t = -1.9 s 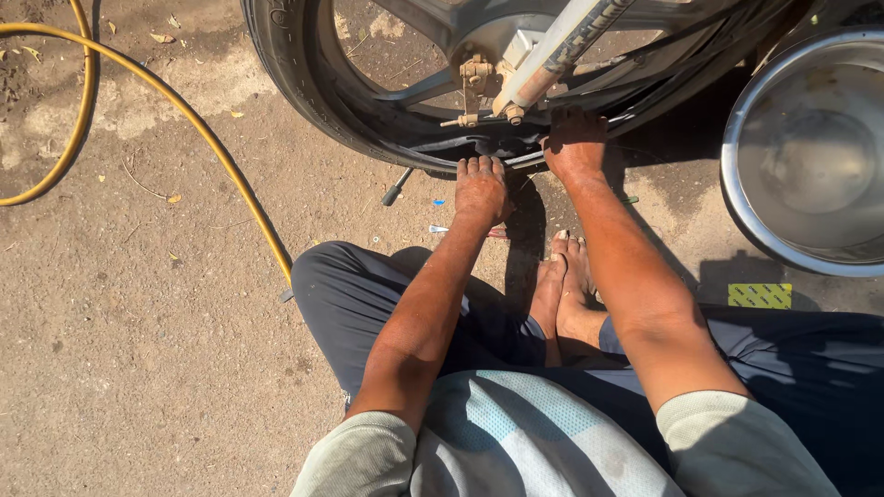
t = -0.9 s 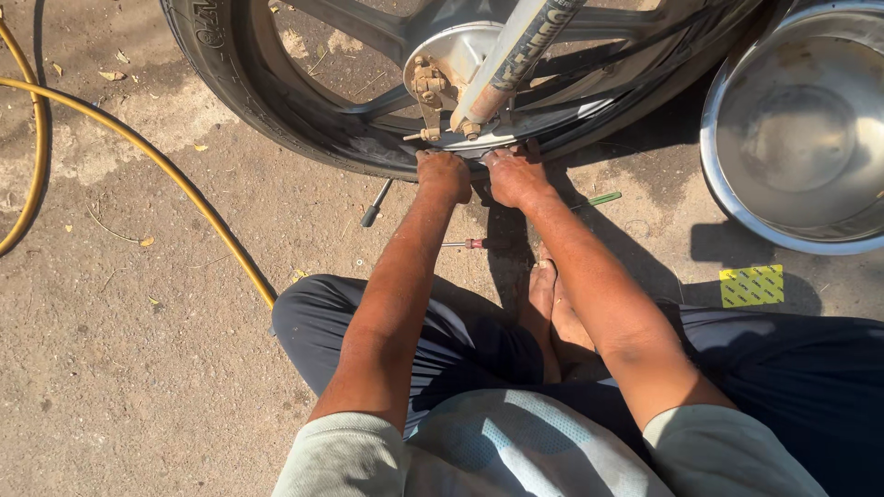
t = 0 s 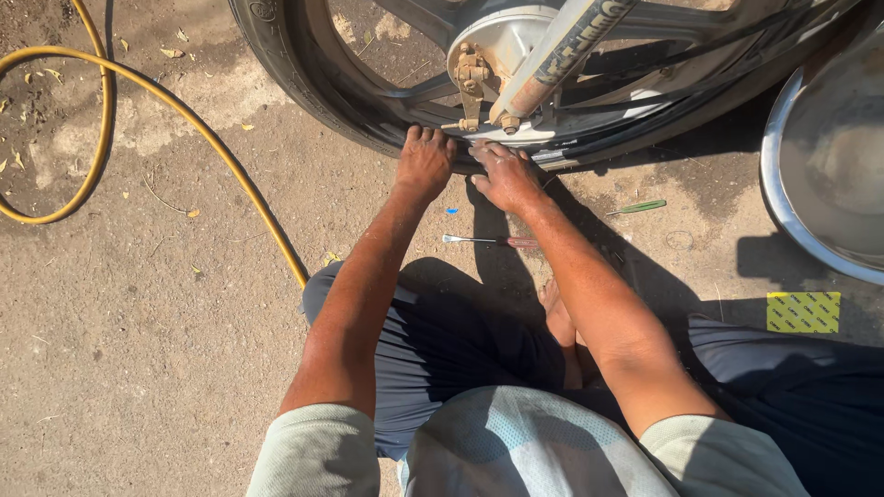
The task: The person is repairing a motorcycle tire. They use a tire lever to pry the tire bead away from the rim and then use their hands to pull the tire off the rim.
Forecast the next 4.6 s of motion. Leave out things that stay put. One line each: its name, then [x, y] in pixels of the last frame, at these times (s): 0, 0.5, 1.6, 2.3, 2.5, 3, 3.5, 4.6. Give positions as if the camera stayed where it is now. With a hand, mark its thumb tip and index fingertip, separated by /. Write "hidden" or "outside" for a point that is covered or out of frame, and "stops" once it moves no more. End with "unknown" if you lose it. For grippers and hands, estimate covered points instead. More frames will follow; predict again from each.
motorcycle front wheel with black tire: [508, 44] [512, 44] [526, 2] [499, 80] [506, 67] [505, 53] [515, 58] hidden
right hand: [477, 176]/[478, 142] [484, 179]/[489, 152] [455, 151]/[448, 106] [411, 186]/[397, 161] [431, 197]/[417, 177] [480, 181]/[499, 154] [373, 140]/[366, 124] [566, 214]/[581, 204]

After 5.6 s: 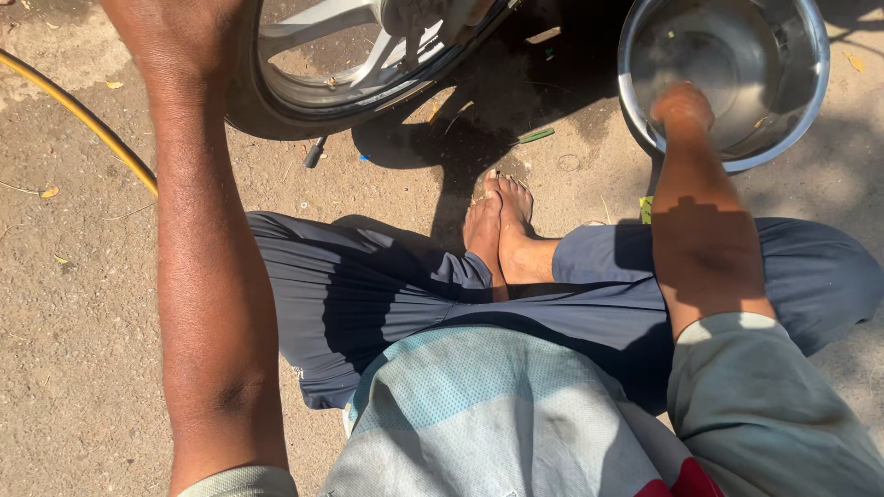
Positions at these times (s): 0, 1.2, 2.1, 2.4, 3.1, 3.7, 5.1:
red-handled screwdriver (tire lever): hidden outside [231, 127] [257, 136] [248, 139] [362, 92] [288, 143]
right hand: [661, 92]/[672, 83] [393, 18]/[395, 30] [211, 87]/[203, 103] [245, 100]/[228, 123] [202, 53]/[181, 92] [378, 107]/[397, 101] [250, 165]/[239, 164]

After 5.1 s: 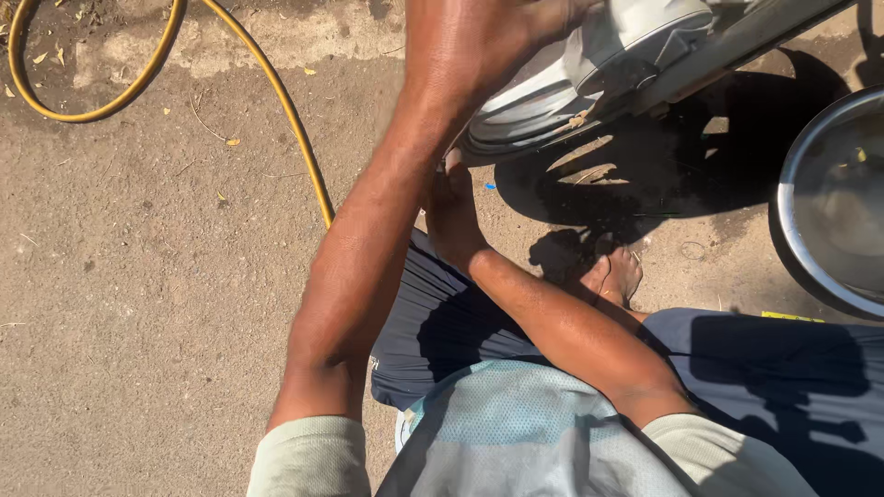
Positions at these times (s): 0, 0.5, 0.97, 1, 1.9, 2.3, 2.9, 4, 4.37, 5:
motorcycle front wheel with black tire: [608, 62] [600, 55] [604, 46] [603, 47] [594, 46] [606, 51] [593, 38] [593, 47] [585, 49] [589, 30]
red-handled screwdriver (tire lever): [442, 160] [494, 153] [512, 120] [511, 120] [424, 153] [420, 172] [425, 190] [509, 123] [467, 184] [445, 175]
left hand: [565, 20]/[508, 5] outside outside outside outside [480, 50]/outside [462, 84]/[404, 32] [490, 73]/outside [481, 57]/outside [432, 110]/[391, 69]
right hand: [416, 173]/[407, 170] [505, 166]/[509, 172] [534, 129]/[522, 122] [532, 128]/[520, 121] [397, 168]/[379, 173] [394, 174]/[381, 179] [423, 185]/[413, 188] [545, 131]/[525, 124] [469, 200]/[468, 205] [430, 191]/[430, 191]

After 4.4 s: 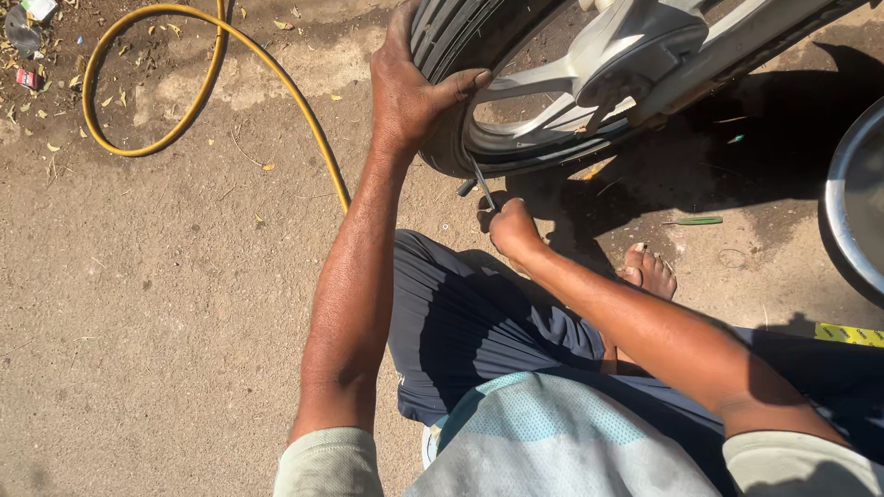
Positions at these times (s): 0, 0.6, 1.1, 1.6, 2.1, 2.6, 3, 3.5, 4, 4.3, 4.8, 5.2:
motorcycle front wheel with black tire: [594, 62] [602, 40] [635, 43] [625, 50] [599, 62] [597, 58] [601, 58] [573, 46] [623, 46] [608, 53] [579, 58] [572, 58]
red-handled screwdriver (tire lever): [488, 197] [465, 190] [439, 116] [426, 174] [507, 125] [474, 106] [421, 179] [428, 181] [430, 115] [399, 169] [490, 132] [463, 119]
left hand: [489, 78]/outside [448, 129]/[408, 93] [510, 9]/outside [496, 11]/outside outside [468, 48]/outside [462, 40]/outside [414, 99]/[349, 56] outside [489, 4]/outside [445, 59]/outside [435, 54]/outside
right hand: [490, 213]/[489, 218] [450, 206]/[450, 206] [408, 133]/[404, 149] [421, 204]/[430, 195] [535, 148]/[535, 147] [507, 122]/[498, 124] [410, 190]/[419, 179] [417, 196]/[423, 196] [412, 145]/[413, 149] [394, 194]/[397, 197] [508, 151]/[517, 156] [494, 140]/[495, 144]

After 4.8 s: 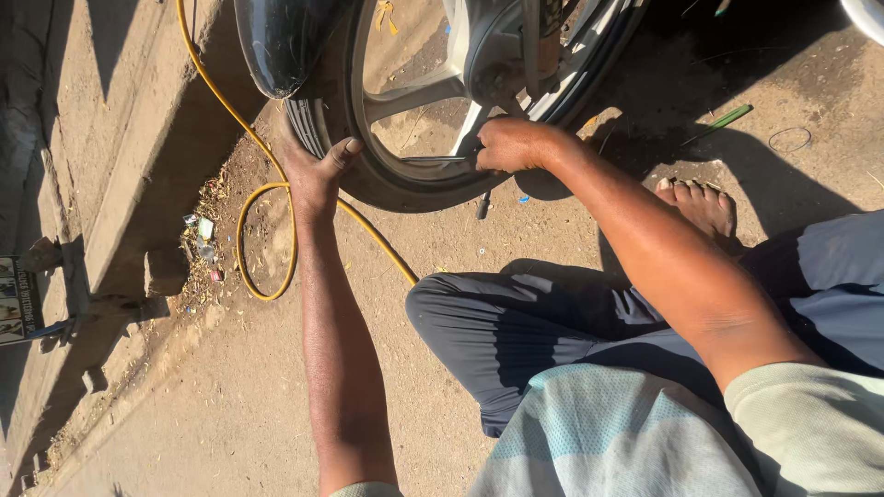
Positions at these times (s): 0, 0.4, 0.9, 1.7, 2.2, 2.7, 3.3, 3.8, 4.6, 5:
motorcycle front wheel with black tire: [477, 69] [474, 71] [474, 71] [475, 68] [476, 68] [486, 67] [482, 51] [480, 52] stops
red-handled screwdriver (tire lever): [461, 160] [433, 163] [417, 236] [451, 159] [436, 194] [419, 218] [371, 180] [369, 164] [438, 133] [423, 152]
left hand: [362, 146]/[302, 99] [356, 146]/[301, 102] [351, 149]/[310, 106] [371, 127]/[294, 82] [366, 129]/[307, 80] [373, 138]/[294, 114] [340, 103]/[295, 91] [345, 104]/[313, 55] [357, 90]/[324, 51] [353, 90]/[319, 52]
right hand: [483, 166]/[498, 164] [466, 165]/[473, 165] [413, 246]/[415, 239] [486, 176]/[498, 180] [440, 198]/[440, 209] [400, 228]/[411, 241] [371, 217]/[381, 225] [377, 195]/[377, 207] [468, 136]/[485, 139] [432, 166]/[446, 172]

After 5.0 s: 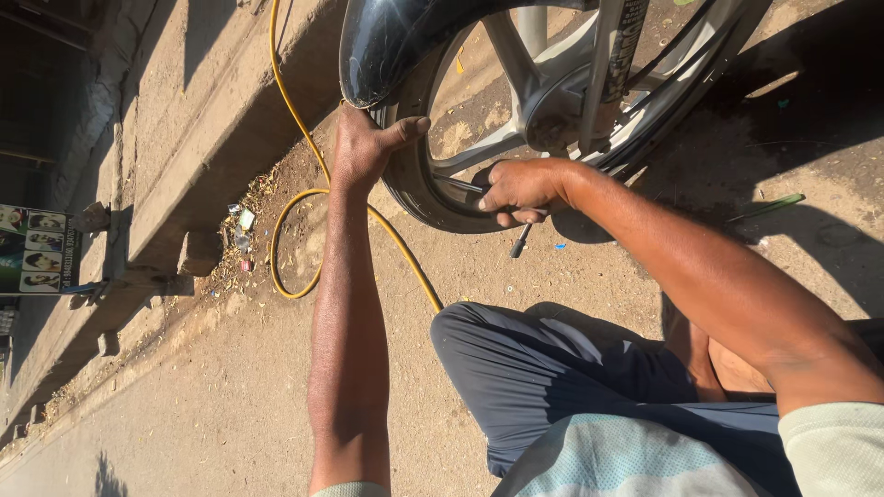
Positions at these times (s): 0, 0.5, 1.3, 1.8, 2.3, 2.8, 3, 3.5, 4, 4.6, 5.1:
motorcycle front wheel with black tire: [546, 113] [546, 113] [553, 107] [545, 106] [549, 107] [533, 100] [545, 104] [550, 94] [549, 91] [554, 110] [555, 110]
red-handled screwdriver (tire lever): [477, 189] [443, 245] [474, 169] [411, 229] [403, 228] [523, 202] [535, 184] [497, 153] [480, 140] [421, 227] [521, 194]
left hand: [429, 127]/[401, 87] [434, 141]/[403, 90] [427, 129]/[402, 78] [412, 132]/[401, 89] [420, 124]/[378, 85] [402, 184]/[404, 195] [410, 131]/[360, 124] [438, 118]/[400, 74] [431, 113]/[397, 65] [438, 130]/[415, 89] [443, 125]/[393, 87]
right hand: [483, 203]/[495, 211] [427, 246]/[426, 236] [480, 187]/[500, 200] [392, 231]/[392, 238] [392, 245]/[393, 255] [520, 216]/[530, 216] [525, 191]/[533, 192] [517, 173]/[532, 186] [485, 148]/[500, 160] [399, 235]/[400, 229] [539, 202]/[547, 205]

